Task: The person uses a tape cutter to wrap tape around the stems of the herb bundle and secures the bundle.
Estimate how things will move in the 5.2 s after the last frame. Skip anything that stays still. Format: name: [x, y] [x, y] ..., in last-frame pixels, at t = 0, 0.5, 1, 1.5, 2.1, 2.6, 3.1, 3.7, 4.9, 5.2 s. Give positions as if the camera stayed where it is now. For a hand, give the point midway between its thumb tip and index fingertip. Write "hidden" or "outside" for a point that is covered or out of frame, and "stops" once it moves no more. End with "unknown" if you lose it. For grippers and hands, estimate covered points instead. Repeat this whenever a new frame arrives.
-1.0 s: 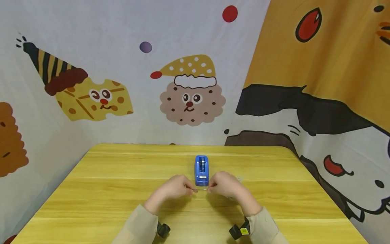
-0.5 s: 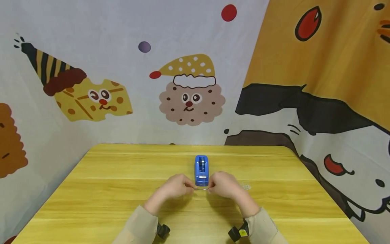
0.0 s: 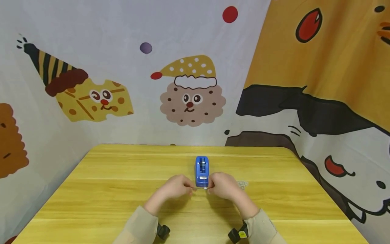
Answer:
left hand: [195, 192] [195, 190] [195, 189] [193, 189] [193, 187] [193, 188] [193, 187] [191, 185] [200, 163] [200, 163]

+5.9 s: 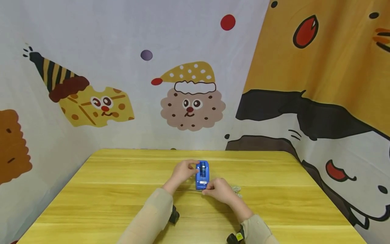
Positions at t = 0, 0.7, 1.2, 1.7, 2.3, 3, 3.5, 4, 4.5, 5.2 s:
left hand: [200, 167] [200, 167] [193, 178] [187, 190] stops
right hand: [205, 195] [205, 198] [207, 195] [207, 192] [209, 188] [207, 189] [209, 193] [207, 191] [206, 186] [207, 190]

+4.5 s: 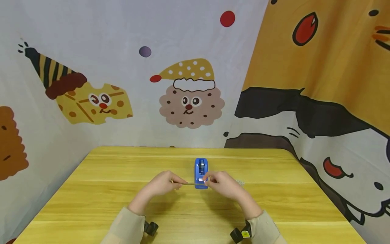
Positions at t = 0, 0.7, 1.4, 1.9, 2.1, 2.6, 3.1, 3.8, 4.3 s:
thin-stemmed dried herb bundle: [209, 184] [209, 184] [209, 184] [209, 183] [209, 182] [210, 182] [209, 183] [211, 197] [211, 202]
left hand: [185, 186] [185, 186] [185, 185] [186, 185] [187, 184] [186, 181] [182, 182] [179, 199] [178, 206]
right hand: [205, 183] [206, 188] [206, 187] [207, 186] [206, 186] [207, 186] [211, 186] [214, 198] [213, 204]

